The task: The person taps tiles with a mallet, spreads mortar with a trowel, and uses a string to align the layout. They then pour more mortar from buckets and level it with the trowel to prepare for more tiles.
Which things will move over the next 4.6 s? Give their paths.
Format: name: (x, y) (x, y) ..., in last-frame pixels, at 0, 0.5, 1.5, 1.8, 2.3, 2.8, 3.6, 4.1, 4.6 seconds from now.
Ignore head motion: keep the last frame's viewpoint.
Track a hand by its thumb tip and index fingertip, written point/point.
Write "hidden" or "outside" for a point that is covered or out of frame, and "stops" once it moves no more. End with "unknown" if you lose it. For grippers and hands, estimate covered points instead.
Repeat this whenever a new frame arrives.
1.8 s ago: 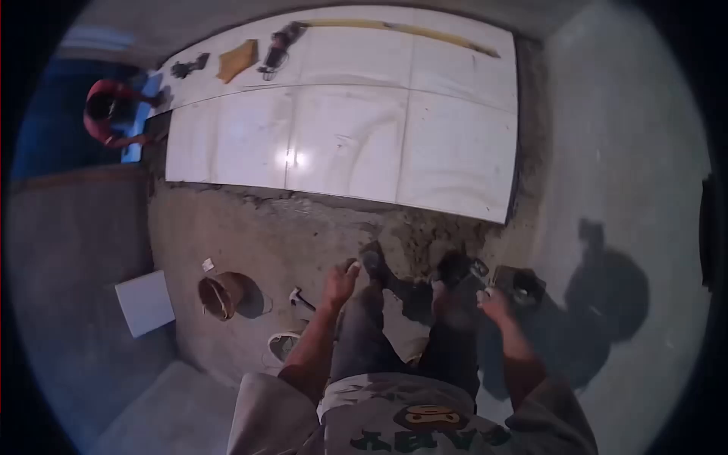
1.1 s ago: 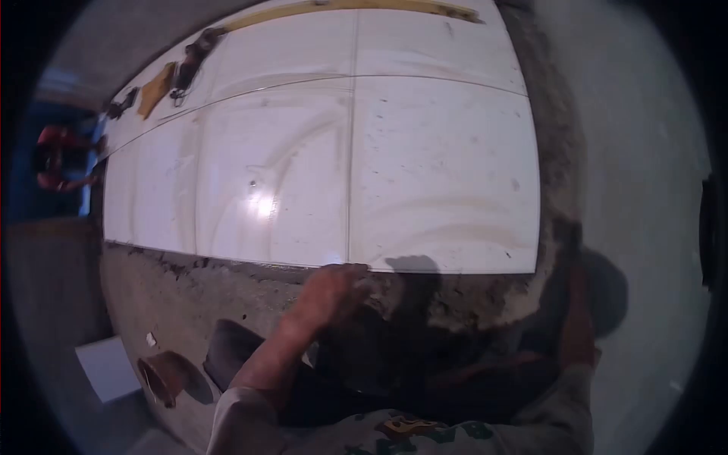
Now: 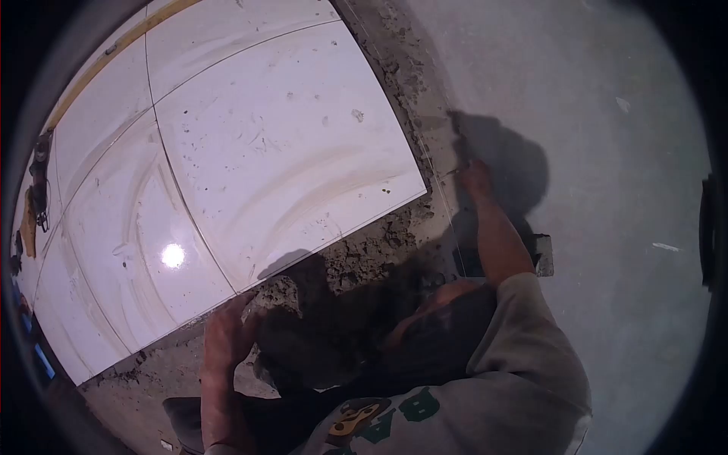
rubber mallet with wooden handle: hidden hidden hidden hidden (245, 350) (239, 337) (247, 347) (246, 357) (247, 370)
nail with guide string: (456, 171) (453, 172) hidden hidden (344, 279) hidden hidden hidden hidden
left hand: (262, 311)/(249, 296) (270, 304)/(257, 288) (136, 319)/(130, 305) (143, 356)/(144, 354) (177, 350)/(175, 344) (174, 347)/(169, 342) (139, 349)/(139, 345) (137, 352)/(139, 346) (148, 353)/(141, 350)
right hand: (463, 172)/(467, 163) (461, 166)/(465, 161) (427, 320)/(435, 316) (435, 255)/(443, 243) (269, 349)/(266, 336) (262, 344)/(262, 331) (267, 353)/(263, 341) (267, 366)/(266, 353) (263, 371)/(264, 357)

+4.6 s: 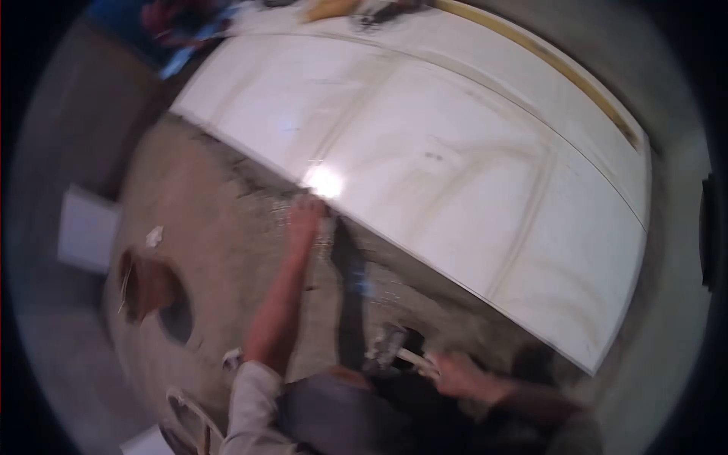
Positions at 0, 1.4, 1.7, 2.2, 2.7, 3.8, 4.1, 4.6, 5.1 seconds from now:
rubber mallet with wooden handle: (402, 353) (625, 364) (626, 366) (625, 368) (623, 366) (615, 372) (617, 371) (616, 370) (621, 366)
left hand: (318, 210)/(314, 198) (477, 308)/(478, 295) (473, 303)/(474, 290) (457, 295)/(474, 274) (444, 293)/(462, 272) (449, 304)/(459, 277) (448, 302)/(457, 275) (447, 296)/(454, 269) (437, 287)/(447, 263)
right hand: (424, 371)/(432, 363) (628, 370)/(628, 366) (630, 373)/(631, 368) (628, 375)/(630, 369) (626, 374)/(628, 371) (625, 374)/(625, 379) (628, 366)/(626, 374) (620, 379)/(622, 381) (627, 374)/(629, 373)

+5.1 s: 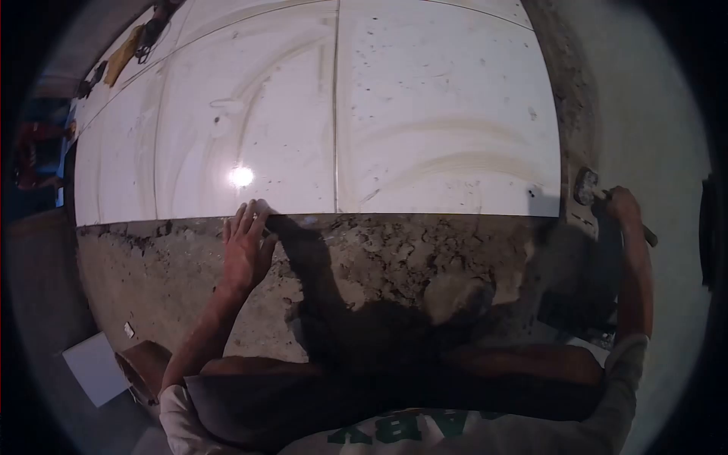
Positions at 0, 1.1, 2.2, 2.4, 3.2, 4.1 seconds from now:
rubber mallet with wooden handle: (597, 193) (603, 176) (502, 157) (502, 155) (509, 155) (465, 199)
left hand: (272, 238)/(265, 211) (296, 256)/(299, 218) (298, 259)/(302, 220) (297, 259)/(300, 221) (315, 256)/(323, 220) (270, 306)/(258, 281)
right hand: (611, 201)/(613, 198) (609, 199)/(613, 200) (507, 189)/(501, 203) (508, 188)/(501, 199) (514, 186)/(507, 199) (488, 234)/(499, 233)

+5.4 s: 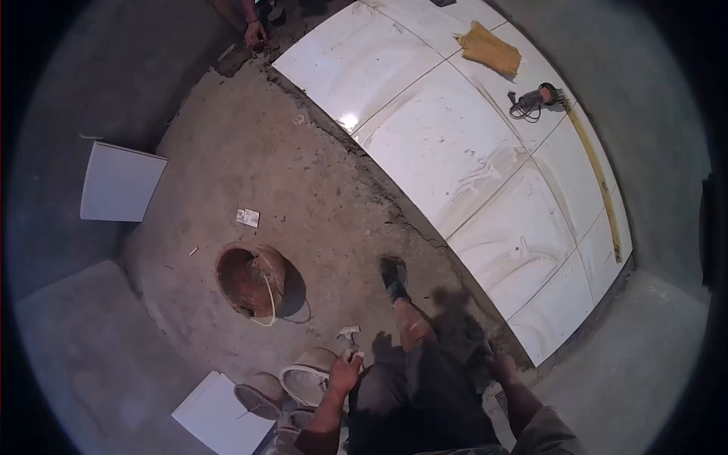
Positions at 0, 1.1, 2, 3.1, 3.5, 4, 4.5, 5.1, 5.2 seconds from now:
rubber mallet with wooden handle: (482, 345) (352, 261) (388, 344) (398, 320) (412, 325) (428, 376) (470, 429) outside outside
left hand: (360, 356)/(354, 349) (204, 212)/(208, 211) (280, 236)/(281, 232) (310, 195)/(309, 194) (359, 160)/(356, 158) (443, 282)/(433, 267) (544, 368)/(535, 349) (547, 378)/(542, 370) (560, 391)/(553, 383)
right hand: (487, 356)/(495, 353) (339, 284)/(361, 289) (373, 370)/(380, 374) (377, 351)/(382, 356) (393, 355)/(398, 361) (418, 413)/(419, 410) outside outside outside

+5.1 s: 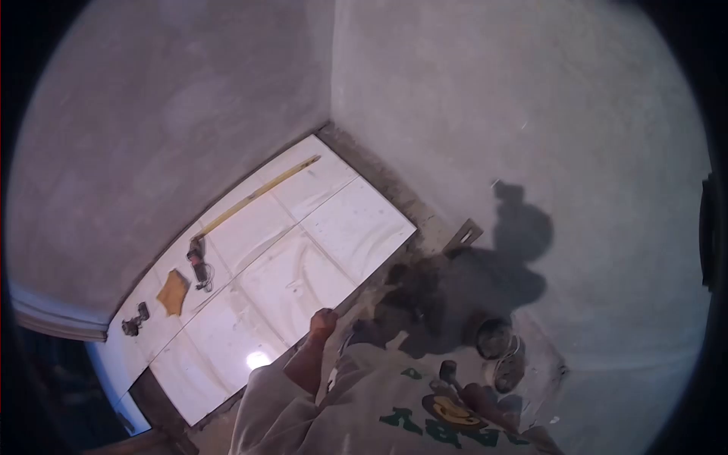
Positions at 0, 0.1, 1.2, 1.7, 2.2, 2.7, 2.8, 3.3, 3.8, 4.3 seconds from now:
rubber mallet with wooden handle: (452, 378) (461, 363) (459, 273) (468, 301) (462, 300) stops
dark pointed float trowel: (462, 238) (462, 238) (462, 238) (462, 238) (463, 243) (490, 270) stops
cigarette: hidden hidden hidden (443, 309) (441, 299) (442, 297) (442, 297) (440, 289) stops
left hand: (332, 312)/(333, 311) (343, 297)/(342, 300) (436, 294)/(432, 298) (443, 304)/(441, 311) (439, 296)/(439, 302) (440, 295)/(441, 300) (439, 295)/(440, 300) (435, 287)/(437, 292) stops
right hand: (454, 394)/(463, 394) (464, 382)/(471, 381) (474, 277)/(476, 274) (479, 309)/(479, 307) (470, 249)/(465, 243) (494, 274)/(493, 273) (493, 274)/(491, 271) (437, 223)/(439, 220) (428, 218)/(428, 216) (438, 226)/(439, 224)

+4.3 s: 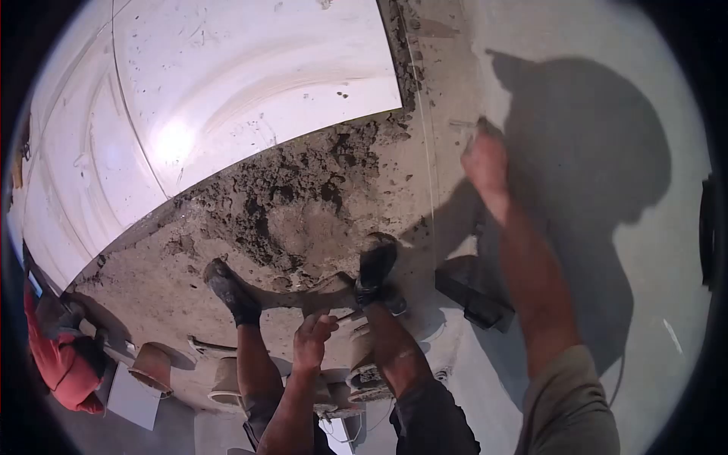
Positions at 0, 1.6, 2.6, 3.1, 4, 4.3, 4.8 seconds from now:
nail with guide string: (462, 124) (467, 240) hidden (72, 384) (68, 393) (77, 403) (77, 402)
cigarette: (338, 318) (237, 370) outside outside outside (153, 453) (153, 449)
left hand: (324, 317)/(329, 315) (231, 376)/(239, 361) outside outside outside (151, 452)/(153, 452) (153, 450)/(155, 448)
right hand: (466, 149)/(473, 145) (462, 258)/(467, 243) unknown

